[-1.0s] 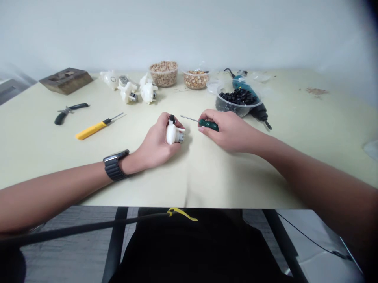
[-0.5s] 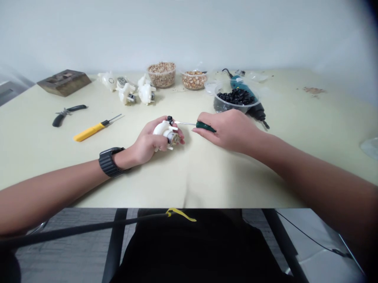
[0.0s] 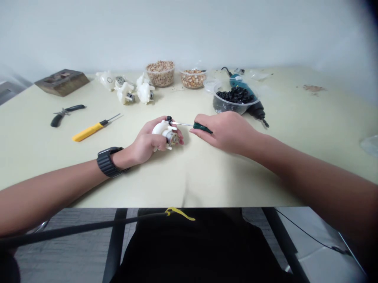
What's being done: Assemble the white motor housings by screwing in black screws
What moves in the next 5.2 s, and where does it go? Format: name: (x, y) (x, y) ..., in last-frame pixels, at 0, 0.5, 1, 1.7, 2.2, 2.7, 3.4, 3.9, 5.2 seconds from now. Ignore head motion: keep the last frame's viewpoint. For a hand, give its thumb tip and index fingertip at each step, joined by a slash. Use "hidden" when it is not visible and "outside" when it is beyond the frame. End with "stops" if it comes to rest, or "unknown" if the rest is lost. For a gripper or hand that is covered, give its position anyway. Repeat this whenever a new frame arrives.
green-handled screwdriver: (197, 126) (194, 126) (187, 127) (185, 128) (185, 129) (185, 128) (185, 132) (184, 133) (192, 129)
white motor housing: (166, 133) (167, 133) (168, 135) (169, 134) (171, 135) (170, 135) (172, 139) (172, 142) (166, 133)
left hand: (165, 149)/(175, 132) (167, 149)/(176, 133) (170, 151)/(174, 134) (172, 150)/(176, 134) (173, 151)/(176, 135) (171, 151)/(176, 136) (174, 153)/(176, 139) (175, 155)/(175, 140) (162, 146)/(175, 133)
right hand: (193, 132)/(200, 129) (191, 130)/(194, 128) (192, 129)/(193, 133) (195, 129)/(190, 130) (184, 132)/(194, 143) (183, 130)/(192, 143) (181, 133)/(189, 147) (177, 133)/(196, 146) (191, 132)/(195, 135)

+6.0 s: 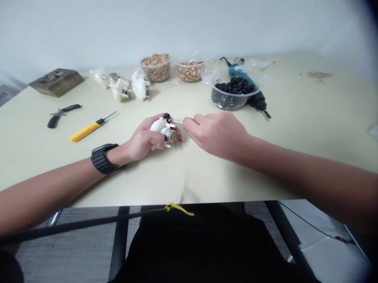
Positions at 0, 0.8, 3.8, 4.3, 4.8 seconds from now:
green-handled screwdriver: (184, 123) (190, 117) hidden (197, 115) (193, 121)
left hand: (164, 144)/(172, 131) (170, 140)/(170, 122) unknown
right hand: (193, 126)/(192, 130) (180, 120)/(188, 133) unknown

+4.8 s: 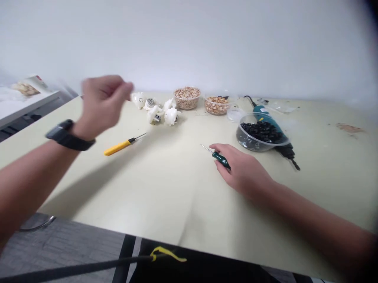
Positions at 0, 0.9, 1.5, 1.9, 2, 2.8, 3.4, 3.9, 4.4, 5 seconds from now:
left hand: (127, 82)/(127, 98) (193, 154)/(184, 159) (192, 153)/(184, 159) (192, 153)/(184, 159) (192, 153)/(183, 159) (191, 153)/(182, 159) (192, 152)/(182, 159) (192, 152)/(182, 159) (191, 153)/(182, 159) (194, 156)/(185, 162)

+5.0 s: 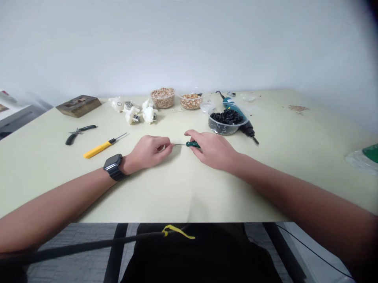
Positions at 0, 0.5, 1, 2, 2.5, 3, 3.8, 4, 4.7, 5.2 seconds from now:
white motor housing: (116, 104) (117, 105) (118, 105) (173, 151) (173, 149) stops
left hand: (172, 146)/(165, 153) (125, 98)/(129, 90) (130, 108)/(121, 102) (173, 157)/(173, 155) (177, 158)/(174, 149) (180, 163)/(174, 149) (179, 160)/(174, 150) stops

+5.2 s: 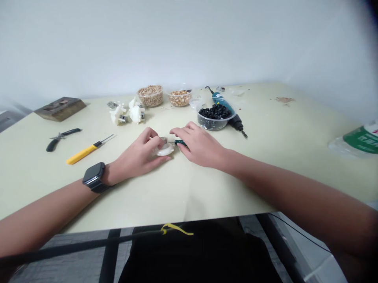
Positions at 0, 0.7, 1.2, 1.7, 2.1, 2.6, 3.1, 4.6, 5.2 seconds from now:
left hand: (168, 158)/(162, 149) (167, 158)/(162, 149) (167, 157)/(162, 149) (167, 157)/(162, 149) (167, 157)/(162, 149) (166, 157)/(162, 149) (167, 157)/(162, 149) (164, 154)/(161, 145) (159, 148)/(158, 141)
right hand: (180, 143)/(171, 136) (181, 143)/(171, 136) (181, 143)/(171, 136) (181, 143)/(171, 136) (181, 143)/(171, 137) (181, 143)/(171, 137) (181, 143)/(171, 137) (183, 130)/(174, 125) (223, 111)/(222, 112)

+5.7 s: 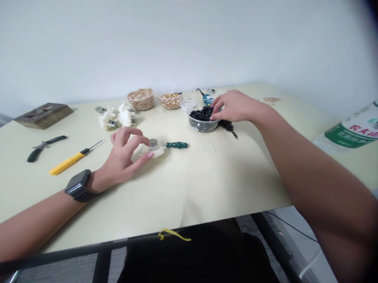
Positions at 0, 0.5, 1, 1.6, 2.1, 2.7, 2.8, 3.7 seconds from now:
green-handled screwdriver: (172, 145) (172, 145) (172, 145) (174, 144) (176, 144) (168, 130) (166, 137) (167, 143)
small black screw piece: hidden hidden (188, 102) (158, 152) (155, 149) (140, 139) stops
left hand: (151, 153)/(150, 145) (150, 152)/(150, 145) (150, 149)/(146, 140) (160, 155)/(160, 150) (155, 153)/(160, 144) (142, 132)/(145, 146) (143, 132)/(147, 146) (145, 138)/(146, 148)
right hand: (212, 119)/(213, 119) (209, 120)/(213, 117) (189, 106)/(189, 107) (159, 150)/(164, 155) (175, 145)/(177, 142) (167, 133)/(170, 142) (164, 136)/(169, 149) (164, 141)/(169, 156)

